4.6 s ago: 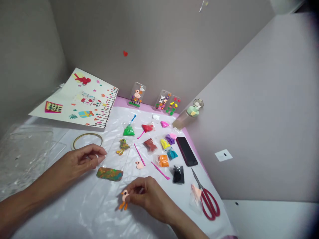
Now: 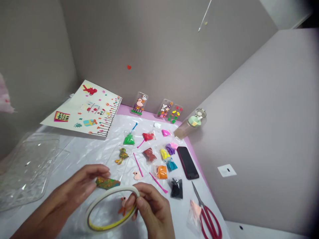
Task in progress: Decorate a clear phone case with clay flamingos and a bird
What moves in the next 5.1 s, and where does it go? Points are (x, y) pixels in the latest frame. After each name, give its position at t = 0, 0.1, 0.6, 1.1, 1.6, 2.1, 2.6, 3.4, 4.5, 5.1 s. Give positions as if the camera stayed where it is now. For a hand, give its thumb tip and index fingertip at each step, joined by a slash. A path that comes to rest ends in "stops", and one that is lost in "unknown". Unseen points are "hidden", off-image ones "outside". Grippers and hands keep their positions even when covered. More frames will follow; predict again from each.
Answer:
white tape roll with yellow core: (113, 208) (116, 201) (124, 200) (134, 199) (130, 203) (136, 207) (138, 204) (139, 204) hidden (92, 228)
red-handled scissors: (205, 212) (205, 212) (205, 212) (205, 212) (205, 212) (205, 212) (205, 212) (205, 212) (204, 210) (200, 219)
left hand: (92, 181)/(100, 173) (97, 180)/(108, 181) (113, 186)/(118, 199) (116, 193)/(115, 212) (119, 204)/(118, 211) (130, 208)/(130, 217) (128, 204)/(124, 215) (129, 195)/(128, 185) unknown
right hand: (138, 197)/(126, 192) (139, 194)/(130, 188) (145, 195)/(134, 197) (160, 195)/(153, 198) (149, 203)/(141, 206) (158, 201)/(151, 215) (161, 201)/(153, 214) (154, 215)/(146, 227) (210, 225)/(204, 207) (197, 231)/(195, 200)

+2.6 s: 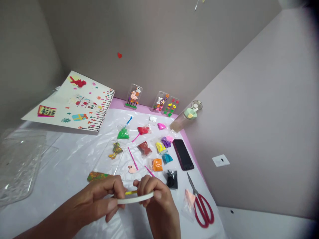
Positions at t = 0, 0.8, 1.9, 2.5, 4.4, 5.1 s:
white tape roll with yellow core: (132, 197) (133, 196) hidden (87, 222) (80, 233) (68, 228)
red-handled scissors: (199, 200) (199, 200) (198, 198) (193, 207) (125, 222) (125, 233)
left hand: (119, 198)/(115, 208) (120, 189)/(120, 179) unknown
right hand: (153, 193)/(144, 206) (144, 208)/(137, 219) (204, 211)/(198, 195) (190, 217)/(189, 189) (128, 237)/(122, 213) (134, 230)/(128, 224)

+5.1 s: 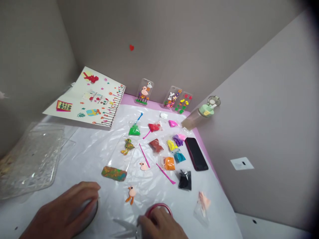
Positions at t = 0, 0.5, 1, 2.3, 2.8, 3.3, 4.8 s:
white tape roll with yellow core: (86, 214) (78, 208) stops
red-handled scissors: (138, 229) (146, 219) stops
right hand: (146, 226)/(141, 220) (129, 211)/(134, 205) (126, 168)/(123, 167) (121, 167)/(116, 160) (121, 164)/(119, 166) stops

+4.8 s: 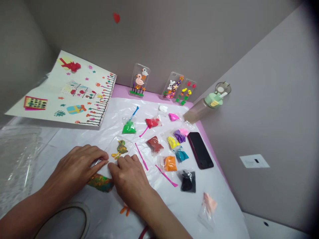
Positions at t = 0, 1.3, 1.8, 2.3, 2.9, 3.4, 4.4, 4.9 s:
left hand: (106, 159)/(105, 161) (105, 159)/(104, 167) (106, 159)/(103, 165) (106, 161)/(104, 169) (106, 158)/(105, 164) (105, 158)/(106, 161) (106, 160)/(105, 165) (103, 158)/(100, 161)

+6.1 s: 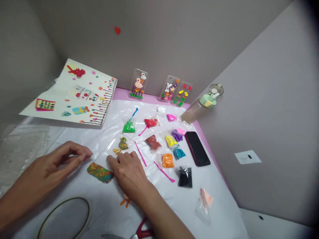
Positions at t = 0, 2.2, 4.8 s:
white tape roll with yellow core: (65, 220) (104, 189) (75, 235)
red-handled scissors: (139, 234) (139, 234) (120, 235)
left hand: (86, 158)/(86, 160) outside/(74, 237) (70, 213)/(72, 216)
right hand: (115, 165)/(112, 165) (120, 205)/(122, 159) outside/(123, 234)

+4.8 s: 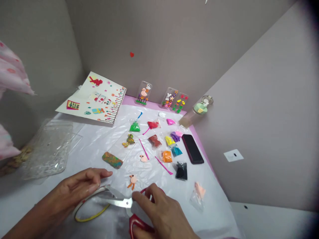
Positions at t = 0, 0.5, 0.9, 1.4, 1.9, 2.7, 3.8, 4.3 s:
white tape roll with yellow core: (93, 204) (96, 212) (99, 219) stops
red-handled scissors: (130, 205) (122, 203) (131, 211) (134, 194) (134, 194) (134, 194) (123, 210) (126, 197)
short white tape strip: hidden hidden hidden (115, 151) (116, 148) (116, 161) (110, 159) (115, 165)
right hand: (134, 228)/(131, 205) (125, 228)/(124, 203) (135, 220)/(133, 205) (115, 159)/(116, 153) (120, 153)/(118, 154) (135, 189)/(132, 171) (111, 235)/(110, 218) (107, 221)/(116, 194)

